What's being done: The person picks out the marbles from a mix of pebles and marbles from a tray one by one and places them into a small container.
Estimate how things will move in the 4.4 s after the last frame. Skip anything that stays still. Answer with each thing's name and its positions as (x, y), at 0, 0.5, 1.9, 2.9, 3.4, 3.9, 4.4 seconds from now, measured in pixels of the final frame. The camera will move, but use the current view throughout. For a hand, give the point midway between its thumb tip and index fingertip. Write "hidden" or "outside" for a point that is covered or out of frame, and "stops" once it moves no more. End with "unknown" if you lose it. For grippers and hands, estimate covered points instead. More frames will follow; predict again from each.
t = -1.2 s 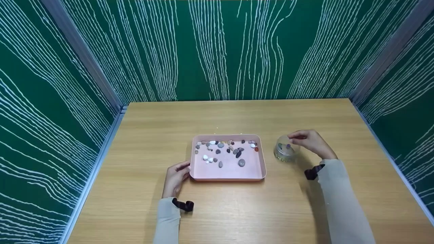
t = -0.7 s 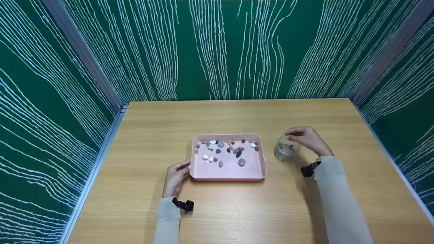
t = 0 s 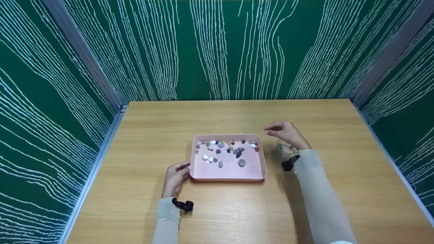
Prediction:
small greenish glass marble: (197, 152) (197, 152) (197, 152) hidden hidden (203, 143) (215, 139)
right hand: (274, 129) (249, 130) (211, 145) (206, 153) (207, 152) (215, 144) (223, 139)

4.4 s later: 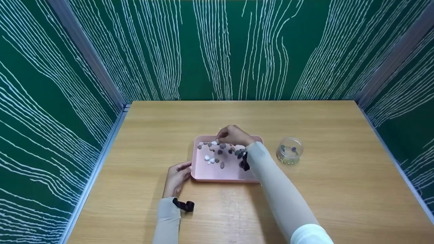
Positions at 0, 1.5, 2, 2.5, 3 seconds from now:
small greenish glass marble: (217, 140) (282, 136) (292, 140) hidden hidden
right hand: (226, 140) (290, 135) (300, 139) (303, 140) (306, 141)

